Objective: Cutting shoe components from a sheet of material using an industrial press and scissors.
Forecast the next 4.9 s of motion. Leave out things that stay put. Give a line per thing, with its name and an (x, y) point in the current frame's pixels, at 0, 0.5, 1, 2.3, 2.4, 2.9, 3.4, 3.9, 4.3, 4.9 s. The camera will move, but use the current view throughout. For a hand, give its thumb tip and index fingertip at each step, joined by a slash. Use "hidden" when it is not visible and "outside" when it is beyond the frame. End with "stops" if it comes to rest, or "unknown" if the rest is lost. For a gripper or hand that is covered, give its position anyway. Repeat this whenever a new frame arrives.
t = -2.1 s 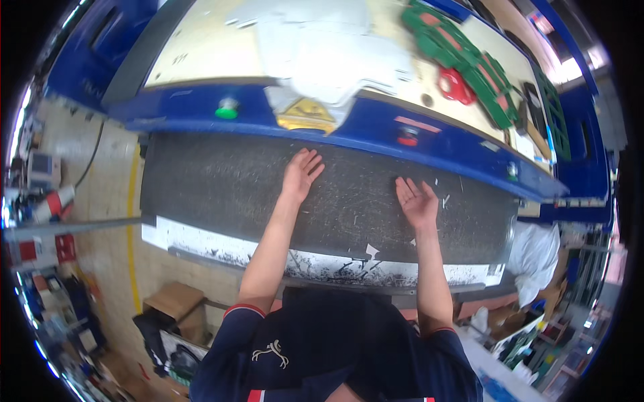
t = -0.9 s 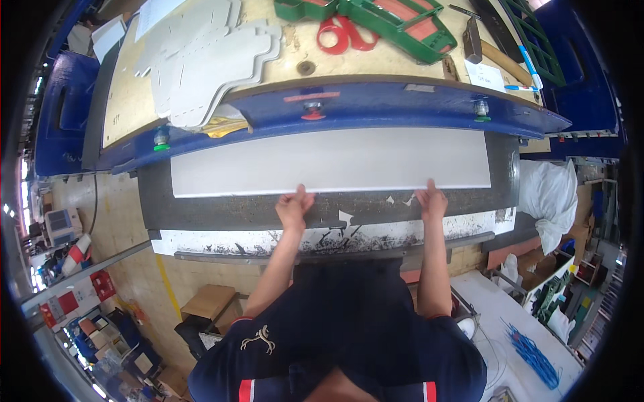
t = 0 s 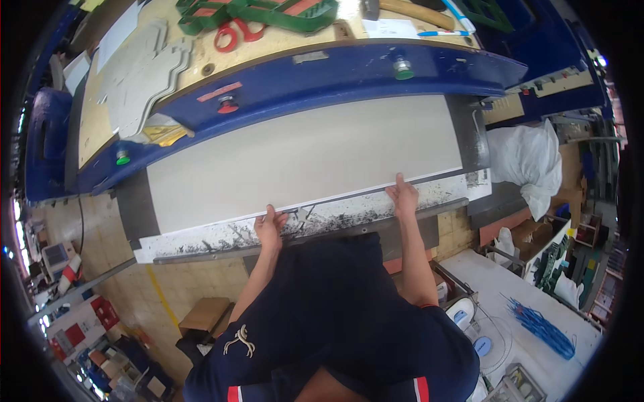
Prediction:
light grey material sheet: (307, 159) (301, 157) (300, 154) (273, 145) stops
green cutting die with red pads: (260, 10) (260, 10) (260, 10) outside outside (113, 94) (161, 217) (166, 211) (164, 209) (157, 214)
left hand: (269, 205)/(272, 210) (270, 203)/(281, 214) (273, 202)/(283, 213) (241, 218)/(255, 223) (234, 224)/(248, 227) (172, 219)/(168, 218) (174, 218)/(173, 212) (180, 213)/(165, 193) (180, 215)/(167, 198) (178, 214)/(165, 200)
right hand: (400, 172)/(398, 182) (403, 173)/(400, 183) (406, 175)/(402, 185) outside outside (182, 69)/(128, 16) (200, 209)/(178, 186) (239, 203)/(230, 172) stops

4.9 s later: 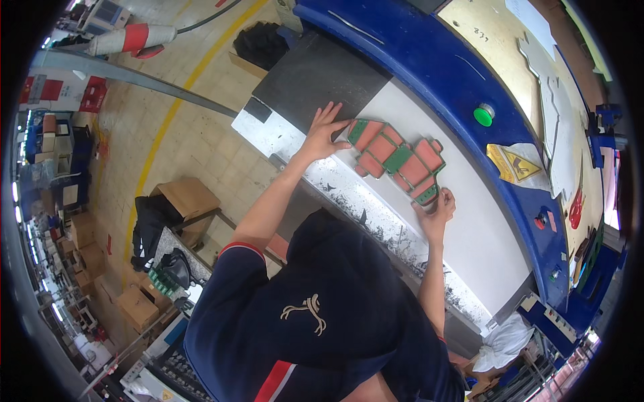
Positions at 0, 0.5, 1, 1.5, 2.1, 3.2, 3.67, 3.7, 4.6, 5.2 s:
light grey material sheet: (463, 201) (463, 201) (463, 197) (501, 183) hidden (460, 180) (452, 201) stops
green cutting die with red pads: (396, 161) (401, 157) (427, 134) (427, 134) (427, 134) (427, 134) (398, 160) (398, 160) (462, 223) (462, 209)
sliding press table with dark cutting board: (443, 216) (443, 216) (440, 208) (448, 166) (447, 149) (437, 191) (430, 211) stops
left hand: (349, 148)/(353, 121) (347, 150)/(352, 122) (348, 131)/(348, 106) (398, 144)/(393, 145) (416, 140)/(411, 138) (378, 164)/(370, 160) (336, 162)/(369, 124) (334, 163)/(367, 124) (409, 201)/(427, 157) (412, 210)/(422, 162)
right hand: (414, 207)/(437, 188) (413, 207)/(437, 188) (431, 201)/(455, 185) (476, 110)/(473, 124) (445, 203)/(463, 190) (415, 244)/(430, 222) (348, 167)/(370, 127) (347, 166)/(368, 127) (484, 249)/(465, 252) (467, 231)/(480, 218)

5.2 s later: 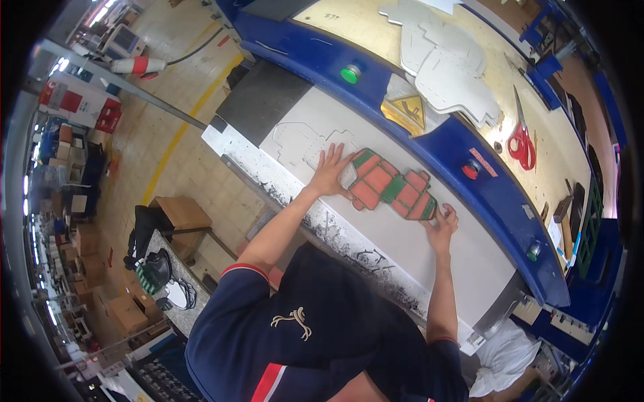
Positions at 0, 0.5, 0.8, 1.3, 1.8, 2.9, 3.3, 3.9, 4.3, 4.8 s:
light grey material sheet: (401, 193) (401, 193) (401, 193) (404, 191) (411, 173) (420, 166) (407, 176) (394, 199) stops
green cutting die with red pads: (393, 188) (393, 189) (393, 190) (402, 176) (399, 151) (399, 151) (399, 151) (391, 192) (448, 241) (423, 255)
sliding press table with dark cutting board: (384, 209) (384, 209) (384, 209) (388, 207) (392, 183) (410, 170) (391, 189) (379, 212) stops
left hand: (349, 200)/(352, 153) (349, 199)/(352, 156) (350, 200)/(352, 156) (355, 188)/(360, 141) (369, 195)/(365, 193) (390, 183)/(384, 171) (362, 204)/(358, 198) (363, 150)/(368, 132) (361, 149)/(365, 133) (376, 236)/(391, 208)
right hand: (421, 223)/(433, 207) (421, 224)/(433, 209) (421, 225)/(433, 211) (428, 214)/(446, 199) (550, 270)/(547, 267) (460, 243)/(463, 241) (436, 268)/(441, 269) (352, 182)/(373, 159) (462, 247)/(479, 244) (454, 278)/(433, 285)

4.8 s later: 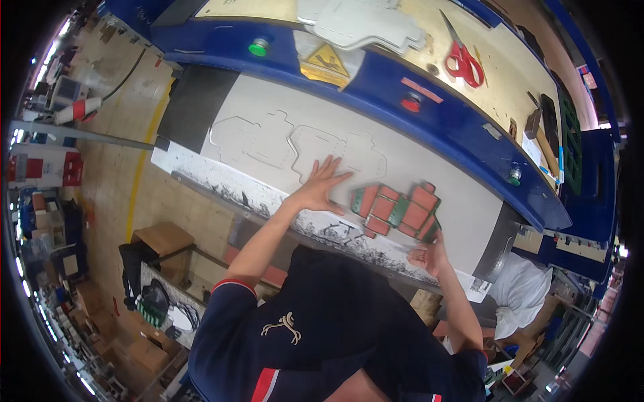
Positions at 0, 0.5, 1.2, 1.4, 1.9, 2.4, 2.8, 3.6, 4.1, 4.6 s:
light grey material sheet: (352, 166) (352, 166) (352, 166) (352, 166) (352, 166) (352, 166) (354, 178) hidden hidden (361, 180)
green cutting die with red pads: (397, 211) (395, 203) stops
sliding press table with dark cutting board: (340, 181) (340, 181) (340, 181) (340, 181) (340, 181) (340, 181) (344, 196) (360, 185) (361, 184) (352, 200)
left hand: (341, 205)/(348, 173) (350, 207)/(357, 174) (359, 203)/(361, 172) (357, 205)/(360, 174) (357, 209)/(362, 178) (357, 207)/(361, 175) (346, 222)/(341, 202) (353, 220)/(352, 212) (353, 218)/(355, 201) (343, 238)/(343, 227)
right hand: (436, 226)/(417, 240) (417, 234)/(435, 212) (423, 228)/(440, 211) (423, 230)/(440, 211) (425, 236)/(439, 217) (424, 230)/(442, 210) (483, 250)/(488, 241) (421, 253)/(435, 243) (421, 252)/(437, 240) (411, 272)/(423, 261)

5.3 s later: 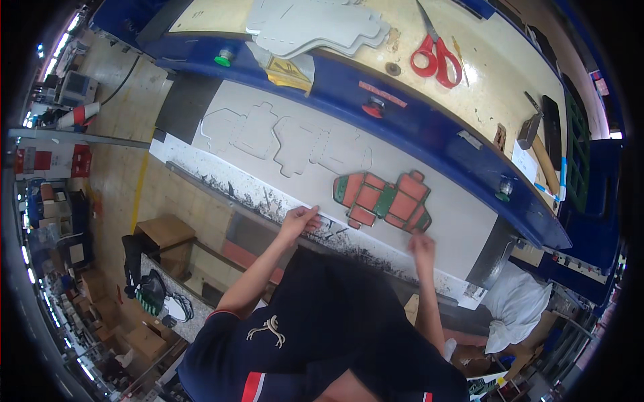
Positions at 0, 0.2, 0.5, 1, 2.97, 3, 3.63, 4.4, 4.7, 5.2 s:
light grey material sheet: (342, 161) (341, 161) (343, 168) (345, 152) hidden hidden hidden hidden hidden (359, 133)
sliding press table with dark cutting board: (332, 181) (332, 181) (332, 181) (334, 175) (346, 124) (346, 124) (346, 124) (346, 124) (342, 130) (347, 153)
left hand: (316, 207)/(316, 217) (316, 203)/(315, 214) (315, 204)/(314, 215) (324, 188)/(319, 199) (136, 54)/(143, 58) (158, 64)/(163, 64) (284, 131)/(290, 146) (288, 123)/(292, 139) (298, 126)/(297, 132) (279, 154)/(279, 155)
right hand: (412, 235)/(408, 243) (388, 250)/(378, 256) (394, 245)/(381, 249) (393, 233)/(383, 239) (412, 184)/(394, 193) (435, 198)/(416, 202) (515, 205)/(511, 199) (424, 189)/(427, 189) (421, 189)/(425, 192) (401, 215)/(407, 215)

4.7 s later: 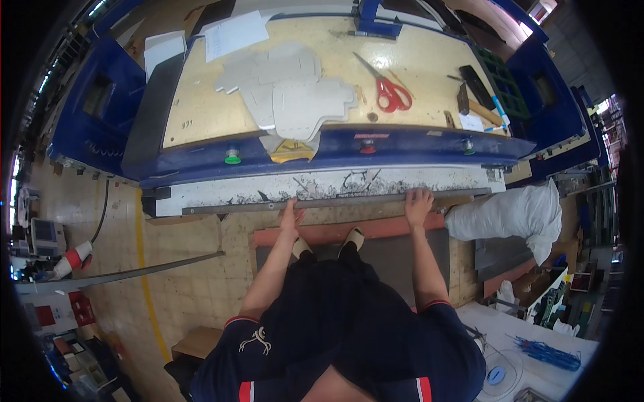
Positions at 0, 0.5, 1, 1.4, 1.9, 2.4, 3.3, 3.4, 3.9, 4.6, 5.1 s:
light grey material sheet: hidden (343, 178) (345, 197) (345, 197) (345, 197) (351, 196) (344, 185) (345, 188) (344, 196) stops
green cutting die with red pads: (386, 195) (386, 195) (392, 200) (396, 206) (445, 209) (463, 206) (461, 174) (460, 171) (468, 174) (452, 190) (454, 194)
sliding press table with dark cutting board: (337, 185) (346, 199) (347, 215) stops
left hand: (296, 197)/(295, 202) (292, 226)/(289, 228) (336, 194)/(326, 181) (341, 197)/(331, 186) (350, 222)/(350, 229) (374, 235)/(375, 238) (384, 233)/(379, 225) (382, 233)/(377, 226) (356, 258)/(353, 252) (374, 236)/(375, 235) (376, 233)/(374, 236)
right hand: (411, 192)/(415, 192) (407, 219)/(411, 217) (366, 219)/(364, 195) (374, 227)/(365, 202) (448, 226)/(453, 190) (469, 218)/(489, 187) (472, 169)/(481, 147) (470, 167)/(479, 144) (497, 159)/(488, 154) (476, 201)/(473, 216) (445, 214)/(449, 178)

